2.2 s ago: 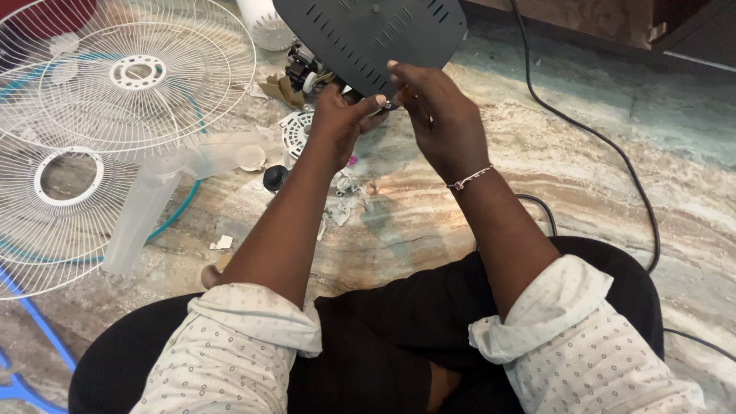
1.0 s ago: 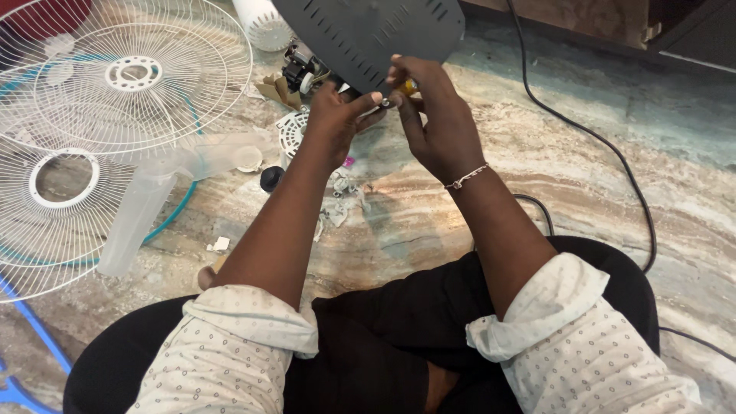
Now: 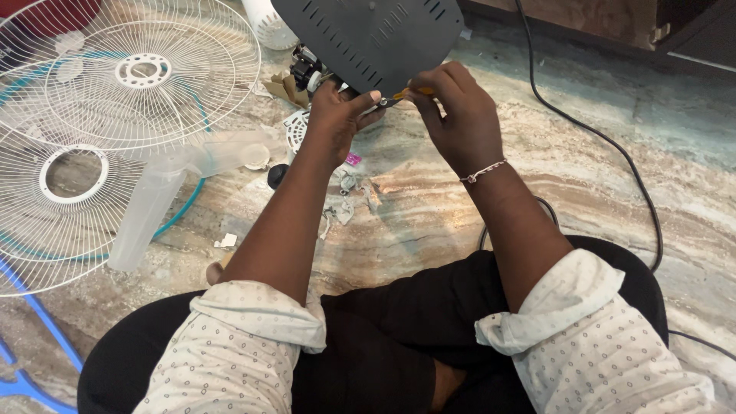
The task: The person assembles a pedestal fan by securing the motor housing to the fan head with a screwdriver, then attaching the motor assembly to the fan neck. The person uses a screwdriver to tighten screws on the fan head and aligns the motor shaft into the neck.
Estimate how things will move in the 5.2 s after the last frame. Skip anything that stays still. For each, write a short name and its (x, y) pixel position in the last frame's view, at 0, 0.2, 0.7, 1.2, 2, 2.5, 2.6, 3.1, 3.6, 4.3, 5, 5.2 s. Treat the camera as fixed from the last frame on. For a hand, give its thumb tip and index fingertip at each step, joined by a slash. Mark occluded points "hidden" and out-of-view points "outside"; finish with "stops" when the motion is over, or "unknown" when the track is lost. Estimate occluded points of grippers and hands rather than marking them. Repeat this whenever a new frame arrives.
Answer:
black and teal fan base: (369, 26) (369, 26) (385, 29) (382, 29) (391, 30) (385, 29) (385, 30) (386, 29) (376, 26) (374, 24) (386, 26) (384, 26)
right hand: (408, 94)/(416, 83) (413, 96)/(405, 64) (400, 92)/(405, 71) (389, 102)/(397, 87) (386, 103)/(385, 87) (392, 103)/(399, 89) (389, 100)/(398, 86) (385, 107)/(370, 90) (404, 98)/(409, 74) (405, 94)/(398, 59) (381, 100)/(392, 79) (390, 99)/(379, 58)

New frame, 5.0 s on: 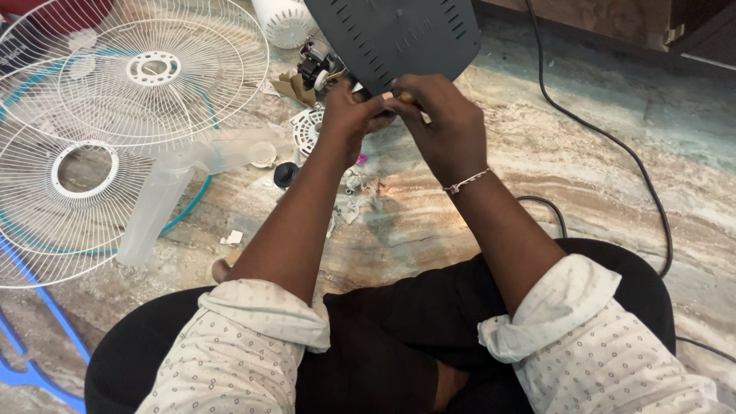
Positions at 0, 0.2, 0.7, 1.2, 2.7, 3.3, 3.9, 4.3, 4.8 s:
black and teal fan base: (393, 29) (391, 29) (383, 29) (384, 30) (387, 44) (387, 51) (409, 61) (413, 68) (440, 95)
yellow screwdriver: (408, 97) (409, 96) (412, 93) (411, 93) hidden (392, 132) (390, 141) (390, 150) (409, 163)
left hand: (389, 92)/(374, 76) (387, 90)/(374, 73) (384, 87)/(370, 74) (381, 92)/(366, 76) (377, 108)/(365, 84) (375, 107)/(359, 84) (377, 114)/(361, 86) (377, 119)/(362, 90) (383, 140)/(371, 113)
right hand: (388, 103)/(399, 82) (396, 102)/(387, 61) (412, 96)/(407, 76) (406, 92)/(410, 77) (394, 126)/(408, 137) (399, 140)/(404, 136) (391, 138)/(381, 149) (396, 147)/(389, 145) (411, 164)/(410, 168)

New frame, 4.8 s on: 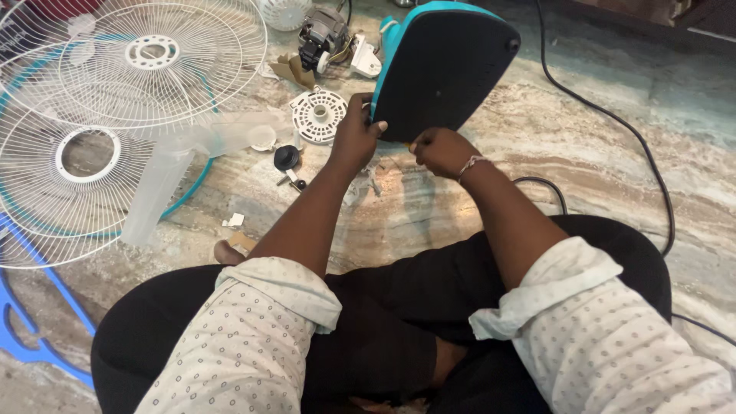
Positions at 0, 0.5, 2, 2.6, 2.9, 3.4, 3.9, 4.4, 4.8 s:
black and teal fan base: (442, 76) (420, 89) stops
yellow screwdriver: (412, 146) hidden hidden (394, 171) (394, 171) hidden hidden hidden hidden
small black rubber foot: (301, 184) (301, 184) (301, 184) (301, 184) (301, 184) (301, 184) (303, 177) (305, 171) (318, 164)
left hand: (386, 124)/(374, 97) (369, 139)/(359, 113) (299, 134)/(296, 128) (363, 81)/(356, 41) (345, 87)/(349, 61) (278, 184)/(284, 177) (293, 195)/(299, 186) (308, 168)/(310, 169) (312, 163)/(321, 163)
right hand: (414, 148)/(413, 152) (402, 161)/(402, 160) (354, 150)/(357, 148) (386, 67)/(383, 64) (381, 77)/(382, 74) (341, 145)/(343, 141) (357, 164)/(357, 161) (353, 166)/(353, 163) (350, 162)/(350, 163)

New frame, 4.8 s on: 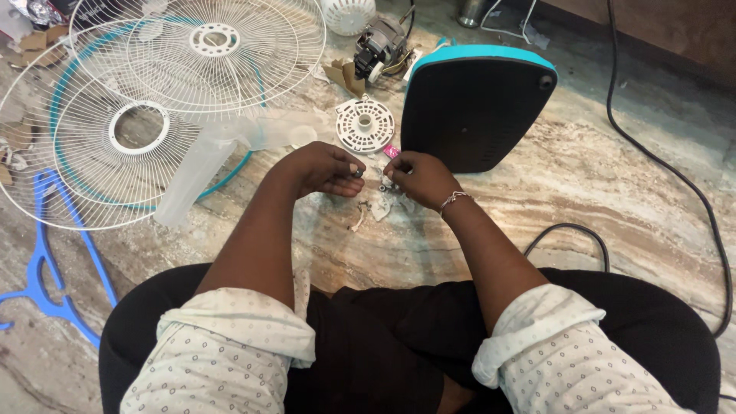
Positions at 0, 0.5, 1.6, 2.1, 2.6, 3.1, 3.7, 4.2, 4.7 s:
white plastic ring nut: (304, 137) (304, 137) (304, 137) (304, 137) (304, 137) (304, 137) (304, 137) (304, 137) (287, 157)
left hand: (351, 168)/(360, 170) (359, 175)/(370, 174) (364, 175)/(377, 173) (357, 181)/(370, 177) (307, 148)/(310, 140) (288, 199)/(287, 205) (291, 160)/(280, 140) (284, 143)/(280, 125) (278, 160)/(271, 153)
right hand: (390, 173)/(389, 174) (385, 177)/(382, 178) (382, 171)/(377, 174) (381, 171)/(377, 175) (383, 174)/(384, 177) (384, 194)/(383, 188) stops

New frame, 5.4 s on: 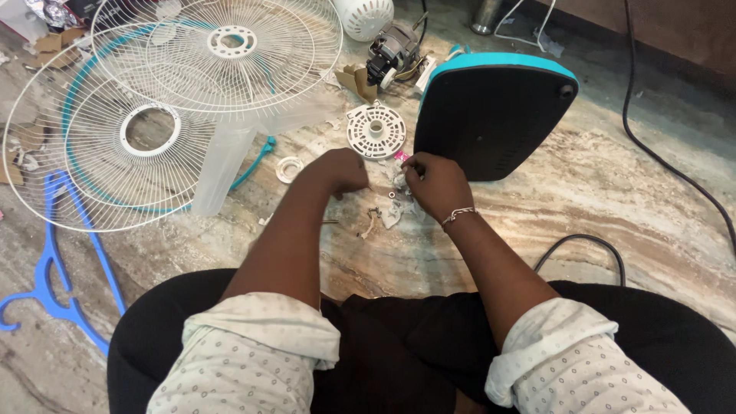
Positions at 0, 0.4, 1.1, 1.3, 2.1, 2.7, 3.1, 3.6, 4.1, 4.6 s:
small black rubber foot: hidden hidden hidden hidden hidden hidden hidden hidden (402, 148) (446, 106)
left hand: (360, 184)/(353, 188) (364, 186)/(366, 180) (386, 163)/(385, 162) (387, 161)/(389, 164) (387, 169)/(394, 159) (393, 155)/(395, 151) (391, 159)/(396, 152) (394, 160)/(399, 153) (393, 152)/(392, 142) (428, 107)/(422, 84)
right hand: (406, 169)/(408, 165) (406, 163)/(409, 160) (396, 168)/(397, 159) (399, 169)/(403, 161) (399, 166)/(399, 155) (406, 155)/(400, 144) (400, 160)/(402, 151) (400, 160)/(404, 155) (403, 155)/(407, 148) (444, 111)/(450, 106)

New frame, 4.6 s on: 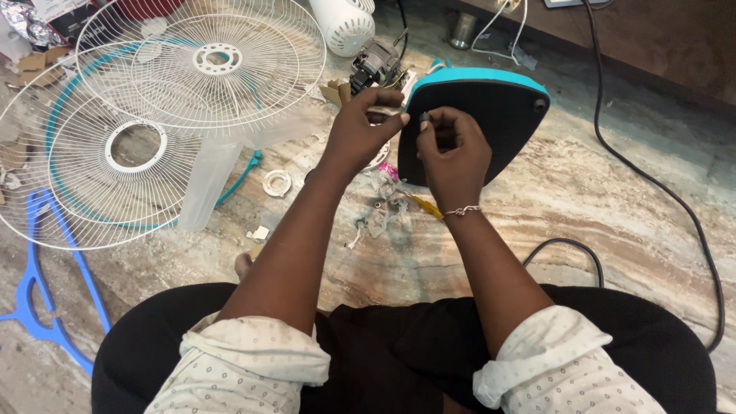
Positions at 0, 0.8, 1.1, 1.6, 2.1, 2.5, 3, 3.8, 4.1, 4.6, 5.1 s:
black and teal fan base: (470, 127) (467, 128) (468, 128) (459, 127) (435, 128) (438, 127) stops
yellow screwdriver: (425, 205) (425, 205) (425, 205) (425, 205) (420, 202) (417, 201) (422, 202) (418, 169) (435, 133) (420, 129) (420, 127)
small black rubber foot: (424, 117) (422, 101) (424, 97) (413, 100) (387, 92) stops
left hand: (408, 118)/(401, 96) (414, 117)/(408, 85) (421, 113)/(415, 84) (411, 109)/(409, 79) (383, 102)/(381, 74) (389, 102)/(385, 73) (390, 102)/(385, 73) (389, 101)/(387, 73) (391, 101)/(388, 69) stops
right hand: (423, 122)/(428, 117) (427, 110)/(433, 99) (426, 102)/(431, 97) (420, 108)/(420, 98) (382, 186)/(376, 185) (424, 217)/(436, 211) (434, 220)/(445, 209) (426, 167)/(426, 168) (433, 143)/(444, 148) (414, 132)/(426, 123) (417, 131)/(425, 130)

